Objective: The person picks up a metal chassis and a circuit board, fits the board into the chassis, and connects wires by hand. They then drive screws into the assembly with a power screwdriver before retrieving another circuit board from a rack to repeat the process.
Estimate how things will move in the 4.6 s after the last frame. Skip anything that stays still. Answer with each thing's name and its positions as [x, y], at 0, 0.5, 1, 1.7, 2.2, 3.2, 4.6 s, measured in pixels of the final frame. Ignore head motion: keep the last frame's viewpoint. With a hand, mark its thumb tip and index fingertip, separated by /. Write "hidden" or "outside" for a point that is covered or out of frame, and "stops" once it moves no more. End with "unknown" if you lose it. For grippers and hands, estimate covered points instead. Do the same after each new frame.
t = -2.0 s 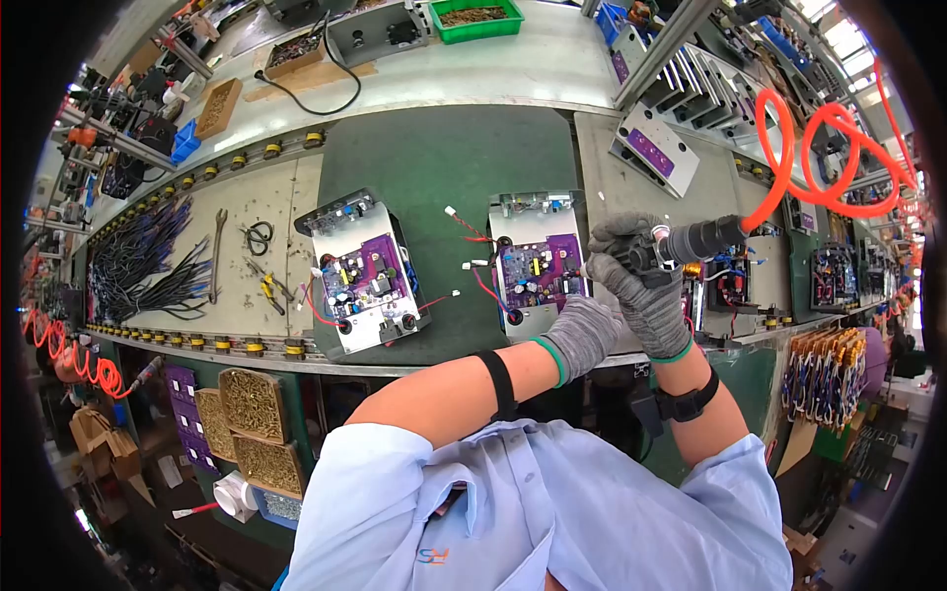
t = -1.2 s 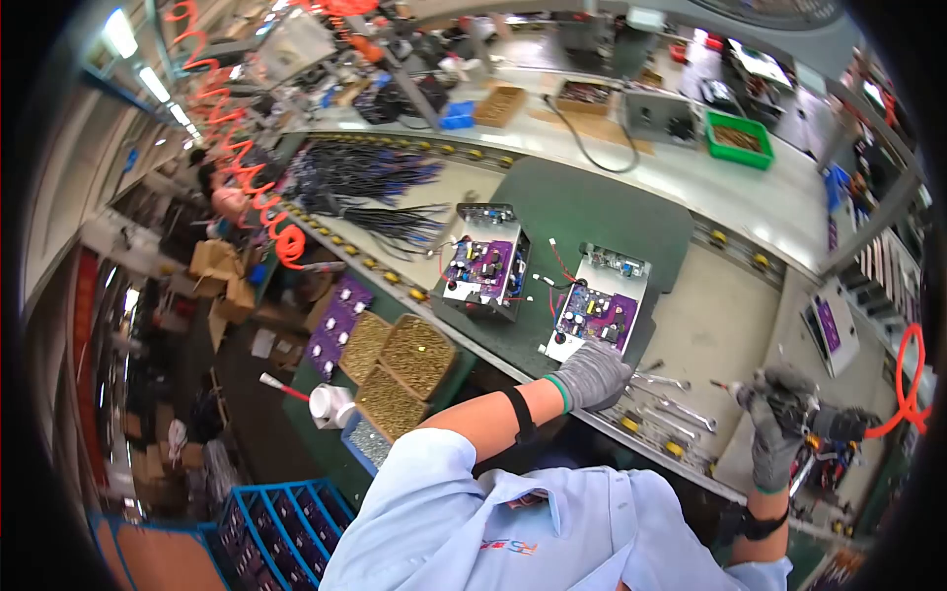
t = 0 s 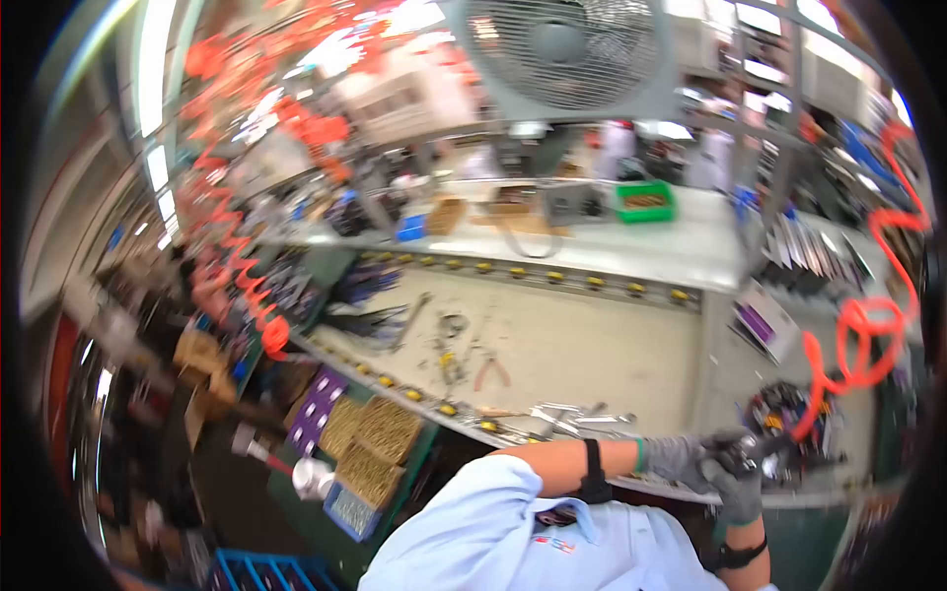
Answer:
power screwdriver with orange coiled hose: [752, 451] [758, 571] [734, 568] [722, 520] [721, 520] [698, 507] [698, 507]
translucent gray conveyor pallet: [769, 384] [761, 398] [739, 391] [634, 377] [617, 372] stops
open chassis with copper coil and wires: [777, 428] [764, 439] [734, 434] [583, 406] [574, 401] [578, 397] [567, 378]
open chassis with copper coil and wires: [817, 431] [829, 417] [807, 421] [687, 402] [661, 388] [647, 388] [647, 388]
metal plate with small purple circuit board: [764, 321] [765, 320] [740, 317] [626, 297] [599, 293] stops
left hand: [712, 487]/[746, 448] [693, 435]/[685, 432] [666, 427]/[657, 424] [542, 442]/[541, 435] [532, 401]/[539, 404] [560, 381]/[553, 374] [550, 345]/[553, 344]
right hand: [708, 467]/[722, 437] [740, 566]/[762, 555] [715, 567]/[733, 559] [711, 516]/[722, 515] [712, 515]/[723, 511] [558, 432]/[564, 436] [565, 408]/[568, 403]

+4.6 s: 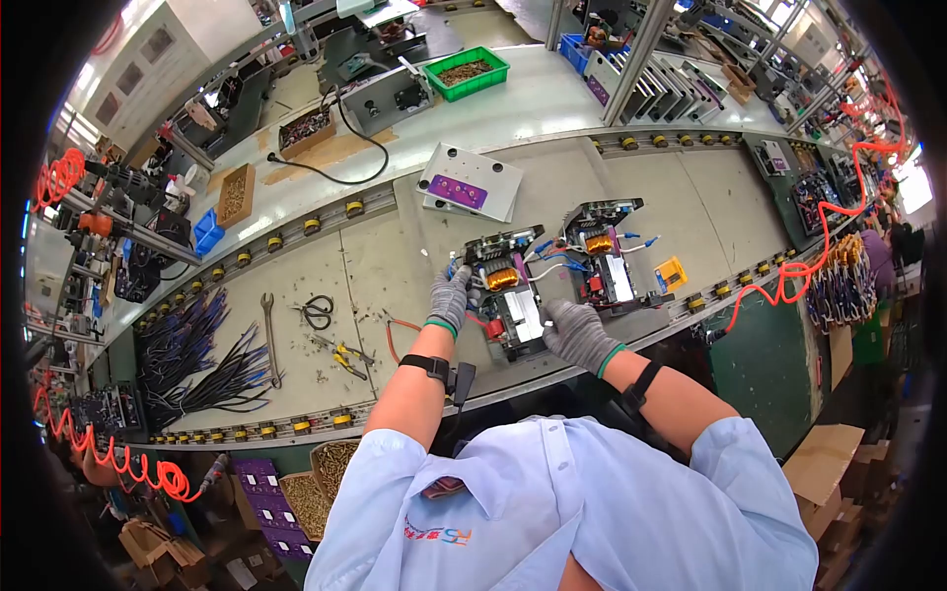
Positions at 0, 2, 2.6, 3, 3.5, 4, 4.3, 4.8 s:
open chassis with copper coil and wires: [604, 257] [626, 259] stops
left hand: [467, 267]/[466, 265] [571, 276]/[568, 274] [582, 280]/[562, 284] [597, 345]/[574, 332] [428, 297]/[429, 300] [447, 168]/[447, 159] [486, 171]/[483, 153] [457, 185]/[452, 177]
right hand: [548, 327]/[547, 320] [664, 308]/[656, 297] [661, 282]/[658, 281] [678, 300]/[675, 303] [649, 342]/[642, 343] [526, 347]/[527, 340] [520, 344]/[524, 341] [528, 356]/[539, 351]

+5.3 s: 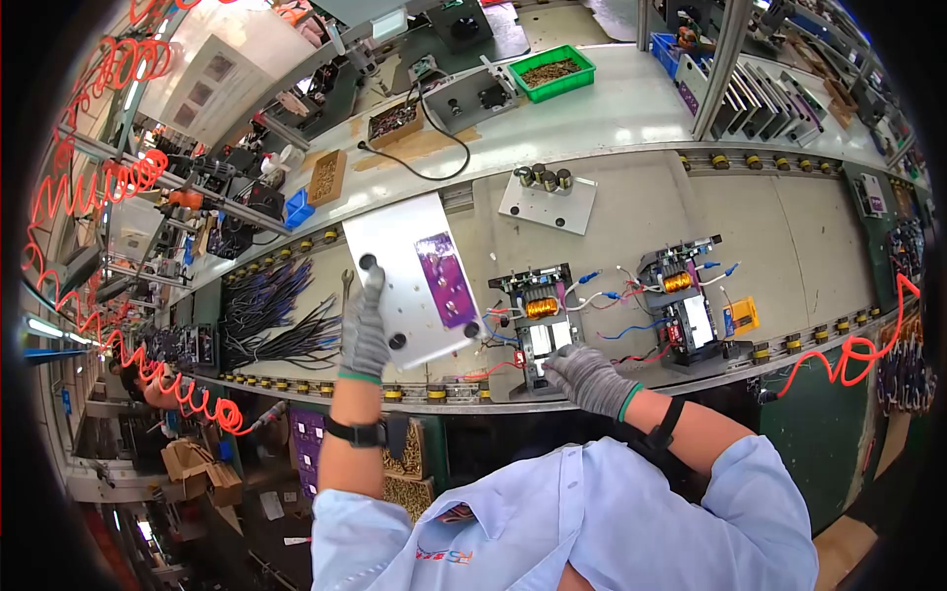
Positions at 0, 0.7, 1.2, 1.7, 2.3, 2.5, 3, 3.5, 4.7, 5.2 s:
open chassis with copper coil and wires: [542, 325] [533, 344] [533, 344] [533, 344] [533, 344] [533, 344] [533, 344] [533, 344] [533, 344] [538, 330]
metal plate with small purple circuit board: [414, 281] [489, 331] [509, 326] [534, 317] [544, 328] [542, 330] [538, 334] [540, 333] stops
left hand: [384, 270]/[400, 273] [455, 332]/[471, 334] [482, 324]/[485, 323] [512, 332]/[513, 326] [517, 339]/[526, 331] [518, 340]/[526, 332] [489, 336]/[496, 322] [542, 276]/[540, 265] [502, 420]/[499, 387] [532, 401]/[515, 374]
right hand: [550, 371]/[554, 366] [560, 373]/[550, 364] [570, 365]/[559, 360] [597, 366]/[616, 362] [564, 309]/[571, 299] [555, 278]/[557, 277] [551, 276]/[553, 281] [547, 276]/[549, 282] [586, 371]/[589, 367] [585, 360]/[593, 365]

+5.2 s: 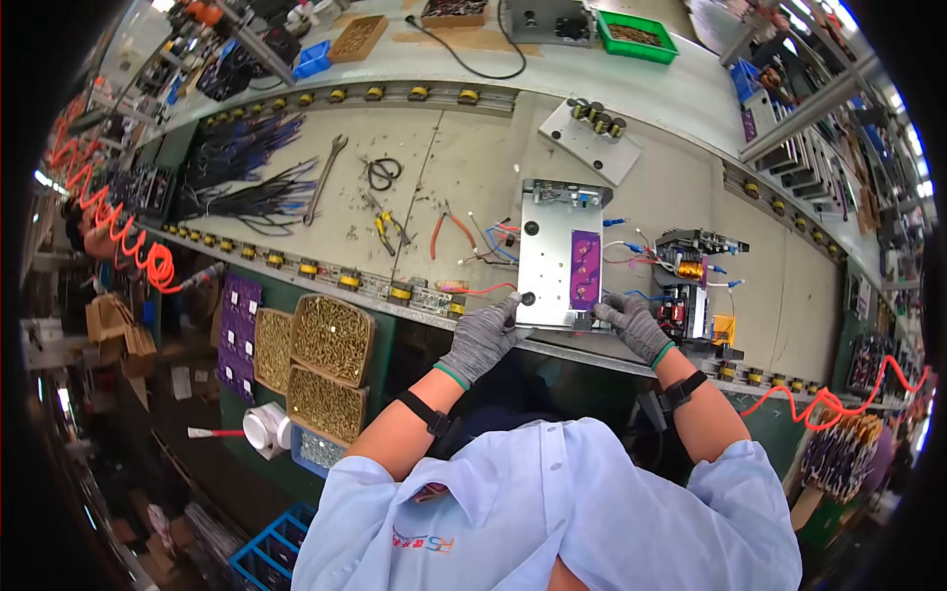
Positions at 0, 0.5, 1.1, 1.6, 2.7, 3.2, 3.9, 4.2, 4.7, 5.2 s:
left hand: [523, 331]/[516, 295] [501, 275]/[509, 280] [500, 270]/[509, 277] [496, 242]/[507, 257] [504, 295]/[510, 287] [495, 305]/[497, 299] [511, 307]/[517, 298] [505, 306]/[512, 297] [518, 307]/[524, 301] [520, 310]/[527, 303]
right hand: [597, 306]/[598, 314] [528, 279]/[529, 268] [491, 228]/[503, 219] [499, 229]/[509, 226] [503, 283]/[504, 274] [541, 292]/[542, 270] [547, 308]/[550, 285] stops

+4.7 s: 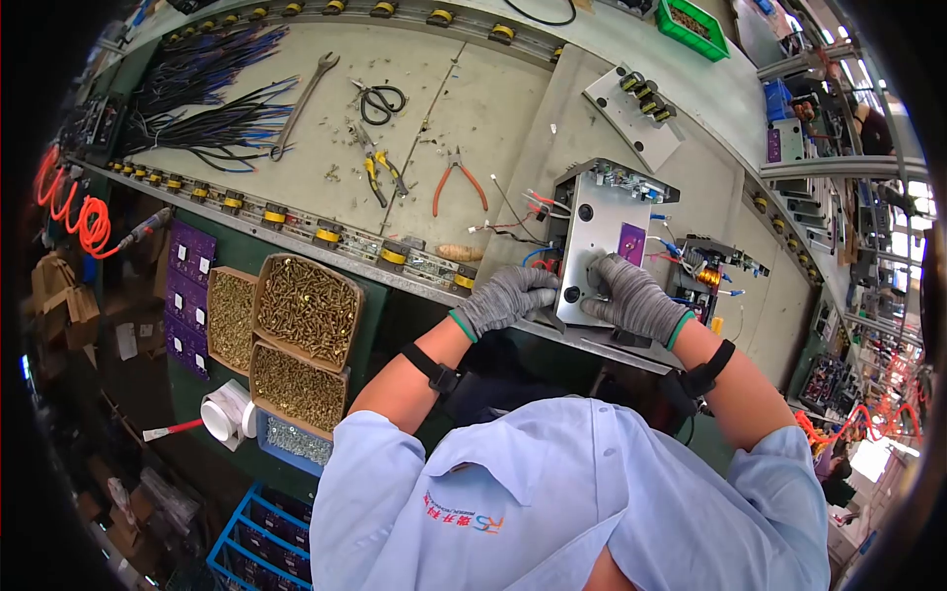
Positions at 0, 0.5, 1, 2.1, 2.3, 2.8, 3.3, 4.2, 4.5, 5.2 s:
left hand: [554, 299]/[556, 290] [556, 303]/[560, 293] [561, 297]/[560, 285] [555, 211]/[560, 210] [555, 205]/[562, 203] [591, 217]/[587, 212] [573, 216]/[570, 217] [584, 224]/[577, 221] [582, 224]/[577, 223] [556, 203]/[556, 207]
right hand: [591, 307]/[598, 282] [590, 308]/[598, 282] [587, 311]/[597, 282] [639, 295]/[640, 276] [588, 230]/[593, 220] [607, 221]/[607, 210] [593, 259]/[604, 238] [588, 264]/[603, 232] [591, 267]/[605, 238] [651, 225]/[646, 258]

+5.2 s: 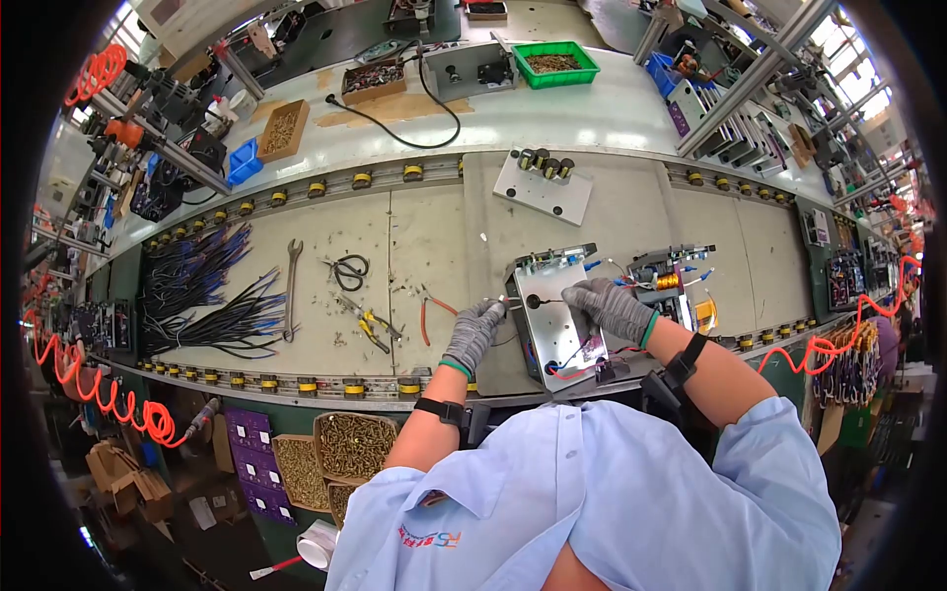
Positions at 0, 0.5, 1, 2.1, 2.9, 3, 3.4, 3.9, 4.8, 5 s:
left hand: [500, 304]/[505, 304] [511, 305]/[512, 305] [510, 308]/[517, 307] [489, 304]/[502, 329] [501, 314]/[499, 310] [504, 311]/[501, 307] [519, 315]/[521, 310] [525, 310]/[523, 309] [538, 299]/[525, 310] [567, 329]/[550, 322]
right hand: [564, 292]/[575, 316] [546, 350]/[555, 340] [544, 349]/[555, 342] [530, 302]/[529, 296] [537, 326]/[546, 322] [541, 335]/[549, 328] [542, 342]/[550, 335] [541, 345]/[550, 334] [552, 322]/[548, 313] [547, 310]/[538, 303]

